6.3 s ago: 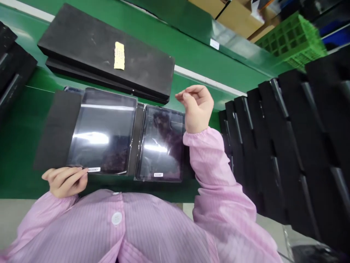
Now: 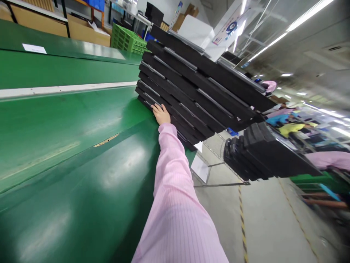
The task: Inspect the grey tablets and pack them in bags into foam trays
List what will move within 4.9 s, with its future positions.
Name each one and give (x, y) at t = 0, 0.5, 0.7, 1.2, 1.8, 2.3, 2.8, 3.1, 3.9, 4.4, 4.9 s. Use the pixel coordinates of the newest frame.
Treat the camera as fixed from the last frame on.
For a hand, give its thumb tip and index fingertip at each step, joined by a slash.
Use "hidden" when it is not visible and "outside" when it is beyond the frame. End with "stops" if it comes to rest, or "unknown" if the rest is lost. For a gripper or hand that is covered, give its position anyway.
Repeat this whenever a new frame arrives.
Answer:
tall stack of black foam trays: hidden (196, 89) (162, 112) stops

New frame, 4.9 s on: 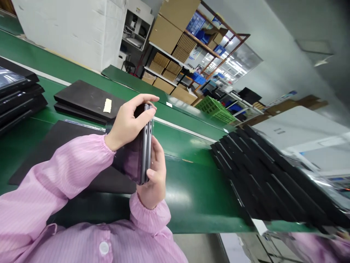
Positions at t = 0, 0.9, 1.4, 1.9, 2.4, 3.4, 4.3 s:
grey tablet: (148, 145) (153, 155) (149, 157) (153, 161) (153, 151) (134, 134) (141, 135)
grey tablet: (137, 148) (139, 156) (136, 155) (140, 159) (141, 152) (126, 138) (132, 136)
clear plastic film with label: (133, 152) (136, 158) (133, 157) (137, 161) (139, 153) (123, 143) (129, 137)
left hand: (153, 110)/(158, 102) (156, 108)/(162, 115) (154, 108)/(162, 116) (163, 108)/(165, 120) (164, 103)/(163, 116) (121, 67)/(123, 94) (142, 86)/(143, 105)
right hand: (144, 167)/(151, 139) (152, 162)/(153, 144) (150, 162)/(150, 146) (152, 164)/(156, 143) (154, 155)/(154, 137) (129, 185)/(138, 143) (136, 168)/(137, 141)

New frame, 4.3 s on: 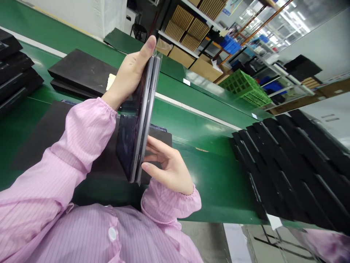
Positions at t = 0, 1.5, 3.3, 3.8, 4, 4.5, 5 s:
grey tablet: (148, 121) (151, 121) (150, 133) (153, 140) (159, 141) (188, 125) (190, 125)
grey tablet: (135, 123) (138, 124) (134, 133) (136, 137) (137, 136) (154, 123) (156, 121)
clear plastic film with label: (131, 124) (134, 126) (131, 133) (133, 137) (135, 136) (154, 123) (156, 121)
left hand: (149, 30)/(152, 76) (164, 31)/(149, 78) unknown
right hand: (140, 165)/(141, 131) (141, 171)/(142, 132) (135, 173)/(146, 136) (150, 166)/(156, 141) (151, 166)/(157, 138) (189, 149)/(181, 134) (193, 150)/(180, 135)

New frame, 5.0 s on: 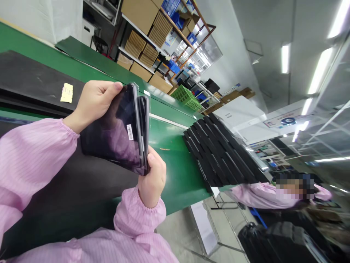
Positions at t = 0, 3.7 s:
grey tablet: (142, 133) (72, 120)
grey tablet: (116, 131) (20, 77)
clear plastic film with label: (116, 131) (20, 77)
left hand: (125, 81)/(103, 102) outside/(60, 69)
right hand: (148, 153)/(137, 142) (112, 89)/(109, 91)

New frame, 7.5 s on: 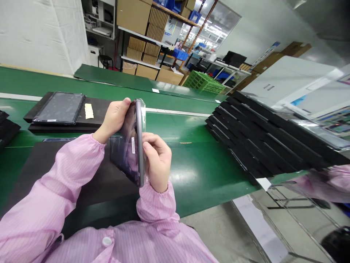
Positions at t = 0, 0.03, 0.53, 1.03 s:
grey tablet: (129, 143) (129, 144) (135, 147) (137, 141)
clear plastic film with label: (129, 143) (129, 144) (135, 147) (137, 141)
left hand: (129, 97)/(121, 116) (130, 97)/(121, 116) (131, 103)/(129, 118) (102, 89)/(108, 102)
right hand: (142, 142)/(140, 145) (143, 142)/(141, 145) (144, 154)/(142, 136) (144, 160)/(143, 155)

